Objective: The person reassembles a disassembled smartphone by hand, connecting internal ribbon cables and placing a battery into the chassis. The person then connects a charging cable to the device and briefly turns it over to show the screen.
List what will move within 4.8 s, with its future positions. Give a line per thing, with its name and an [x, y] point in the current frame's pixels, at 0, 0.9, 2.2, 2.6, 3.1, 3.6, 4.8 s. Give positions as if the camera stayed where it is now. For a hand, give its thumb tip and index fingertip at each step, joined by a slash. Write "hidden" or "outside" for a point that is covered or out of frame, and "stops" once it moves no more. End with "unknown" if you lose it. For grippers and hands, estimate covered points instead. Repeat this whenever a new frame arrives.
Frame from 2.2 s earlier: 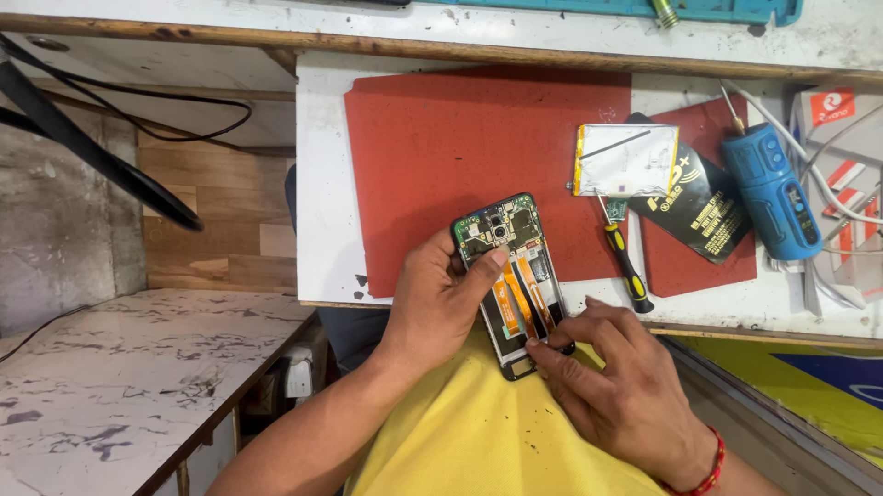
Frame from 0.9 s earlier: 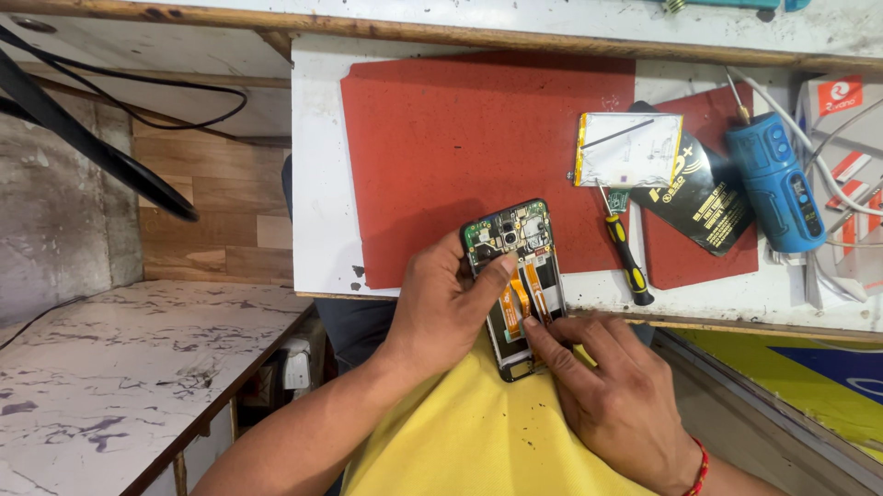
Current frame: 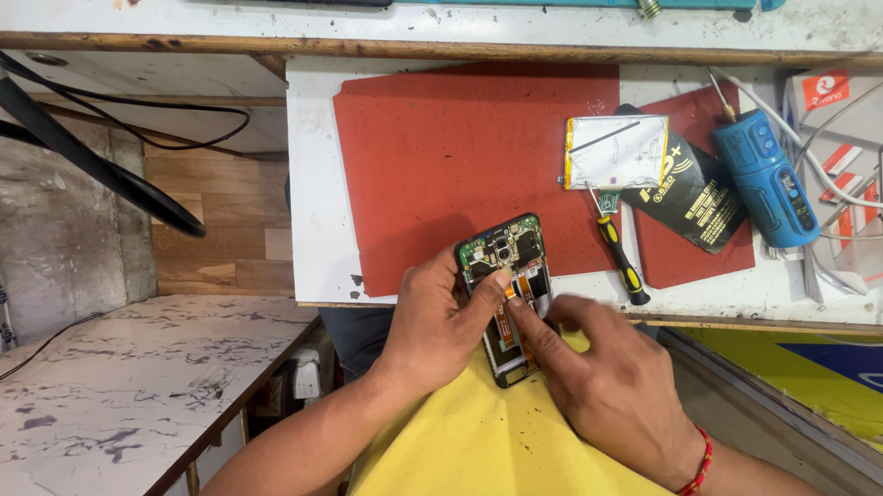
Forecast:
opened smartphone chassis with orange ribbon cables: [508, 299] [511, 296] [514, 297] [517, 300] [473, 210] [440, 208] [444, 198]
left hand: [506, 273]/[507, 272] [506, 271]/[508, 267] [503, 271]/[505, 263] [510, 278]/[513, 261] [414, 199]/[395, 152] [407, 214]/[411, 189] [421, 200]/[422, 184]
right hand: [542, 358]/[517, 304] [550, 355]/[521, 300] [544, 354]/[590, 270] [534, 347]/[524, 315] [509, 251]/[507, 201] [498, 239]/[494, 200] [465, 232]/[475, 206]

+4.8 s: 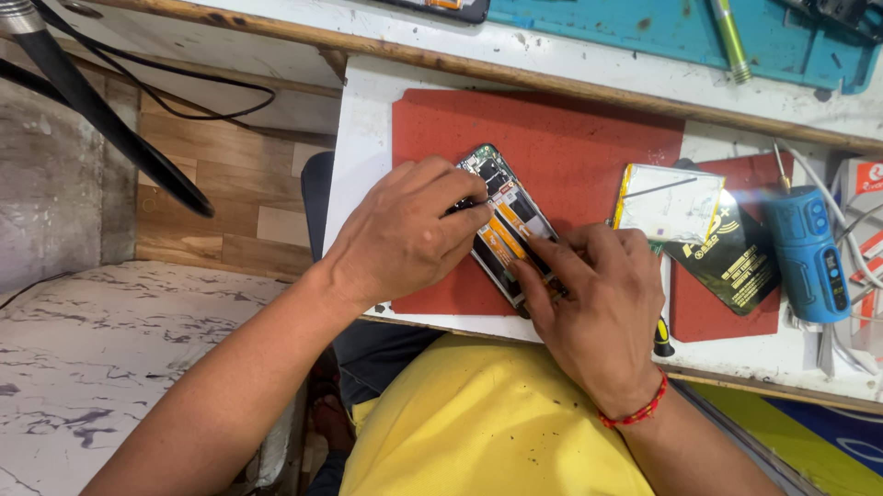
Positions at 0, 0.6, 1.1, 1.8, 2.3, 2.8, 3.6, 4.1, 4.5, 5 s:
left hand: [479, 227]/[487, 213] [478, 226]/[486, 212] [489, 245]/[484, 212] [475, 225]/[463, 229] [482, 225]/[461, 226] [475, 228]/[447, 229] [471, 220]/[457, 217] [489, 210]/[492, 203] [481, 209]/[486, 184] [478, 209]/[488, 182]
right hand: [518, 265]/[533, 241] [513, 251]/[520, 241] [512, 251]/[525, 242] [565, 315]/[544, 287] [551, 284]/[514, 250] [533, 274]/[501, 233] [528, 272]/[496, 221] [516, 276]/[500, 221] [516, 280]/[494, 223] [511, 278]/[490, 218]

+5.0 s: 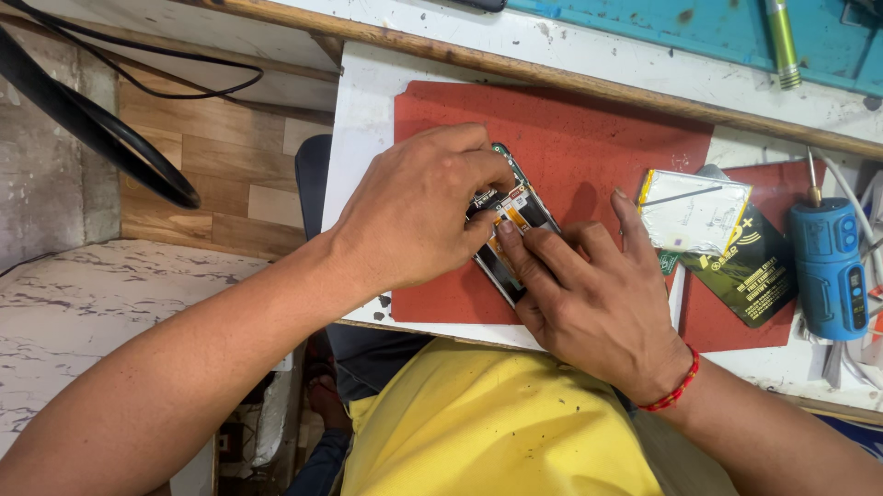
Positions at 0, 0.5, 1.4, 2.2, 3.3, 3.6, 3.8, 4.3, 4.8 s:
opened smartphone chassis with orange ribbon cables: [509, 231] [508, 236] [510, 237] [508, 239] [506, 233] [510, 246] stops
left hand: [487, 215]/[499, 188] [487, 212]/[503, 188] [465, 243]/[483, 210] [474, 240]/[481, 217] [472, 233]/[468, 215] [468, 235]/[465, 197] [476, 257]/[433, 168] [480, 265]/[449, 183] [479, 267]/[447, 183]
right hand: [519, 288]/[500, 226] [517, 280]/[498, 221] [512, 280]/[503, 223] [524, 299]/[507, 239] [522, 261]/[497, 223] [543, 245]/[551, 207] [579, 274]/[589, 234] [514, 328]/[578, 231] [510, 317]/[560, 226]

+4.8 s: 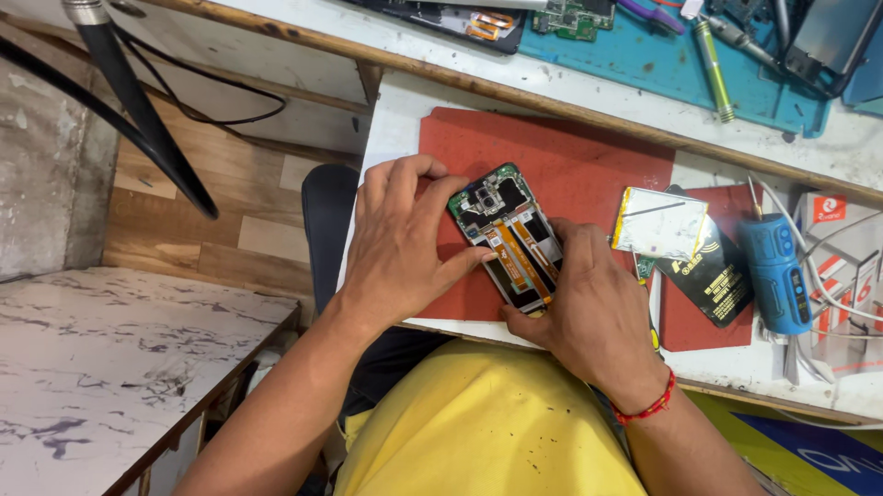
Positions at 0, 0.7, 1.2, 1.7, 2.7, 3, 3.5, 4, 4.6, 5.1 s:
opened smartphone chassis with orange ribbon cables: [513, 244] [529, 317] [561, 350] [560, 351] [562, 347] [563, 347] [568, 352] [569, 352] [572, 347] [566, 342]
left hand: [487, 260]/[462, 186] [507, 300]/[520, 304] [540, 343]/[553, 337] [559, 345]/[549, 334] [558, 343]/[549, 339] [557, 345]/[544, 346] [561, 352]/[553, 347] [561, 353]/[553, 347] [558, 339]/[562, 336] [552, 339]/[557, 332]
right hand: [512, 307]/[556, 226] [551, 347]/[603, 273] [572, 333]/[583, 316] [572, 341]/[582, 326] [574, 338]/[582, 325] [574, 338]/[585, 321] [576, 339]/[592, 327] [569, 345]/[589, 333] [577, 346]/[598, 338] [572, 338]/[579, 325]

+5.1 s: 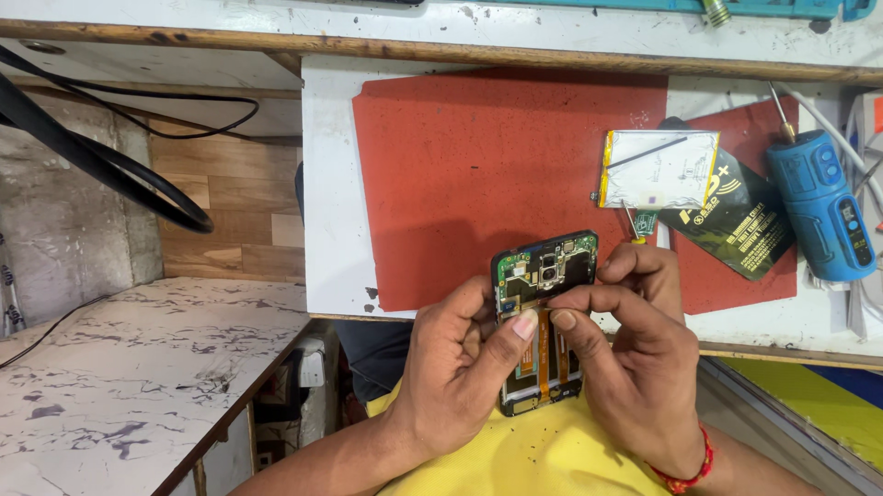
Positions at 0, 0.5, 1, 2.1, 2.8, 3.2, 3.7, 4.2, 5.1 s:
opened smartphone chassis with orange ribbon cables: [541, 324] [532, 317] [535, 320] [540, 328] [548, 335] [555, 337] stops
left hand: [522, 322]/[533, 312] [512, 310]/[528, 293] [507, 321]/[518, 297] [528, 330]/[519, 310] [531, 333]/[525, 328] [533, 337]/[529, 328] [544, 340]/[534, 315] [540, 344]/[530, 319] [543, 342]/[530, 321]
right hand: [554, 316]/[559, 301] [555, 328]/[564, 304] [540, 332]/[552, 312] [549, 335]/[562, 318] [565, 326]/[614, 271] [570, 327]/[615, 276] [576, 325]/[601, 282] [566, 326]/[601, 283] [568, 325]/[599, 283]

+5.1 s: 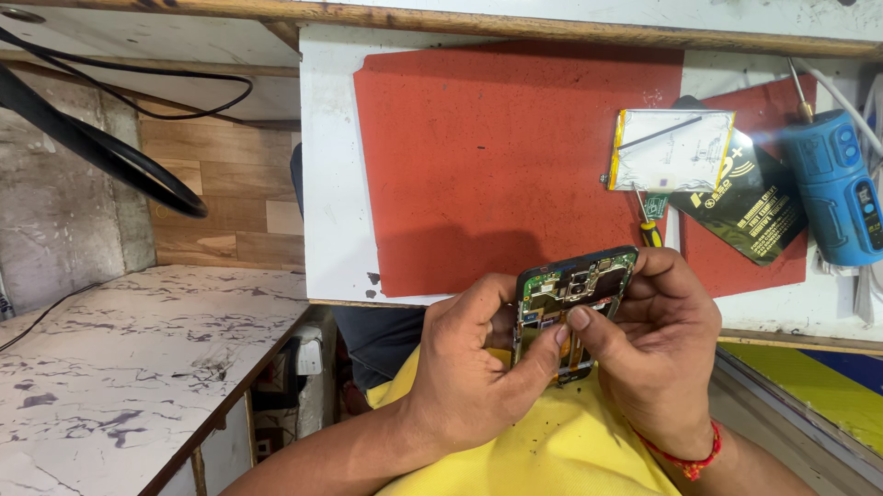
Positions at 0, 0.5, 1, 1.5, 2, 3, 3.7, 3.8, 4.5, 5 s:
opened smartphone chassis with orange ribbon cables: [568, 325] [564, 320] [557, 319] [563, 319] [566, 318] [545, 316] [529, 301] [530, 299] [540, 311] [537, 308]
left hand: [557, 329]/[543, 307] [555, 329]/[540, 305] [550, 329]/[534, 303] [550, 323]/[535, 313] [546, 323]/[542, 318] [544, 307]/[530, 282] [526, 288]/[512, 275] [527, 287]/[512, 272] [512, 292]/[516, 301] [508, 286]/[514, 288]
right hand: [581, 312]/[614, 269] [585, 310]/[607, 265] [574, 309]/[600, 266] [576, 306]/[602, 260] [578, 309]/[605, 250] [545, 338]/[530, 302] [540, 306]/[537, 293] [537, 301]/[541, 295] [547, 294]/[563, 235] [537, 288]/[549, 243]

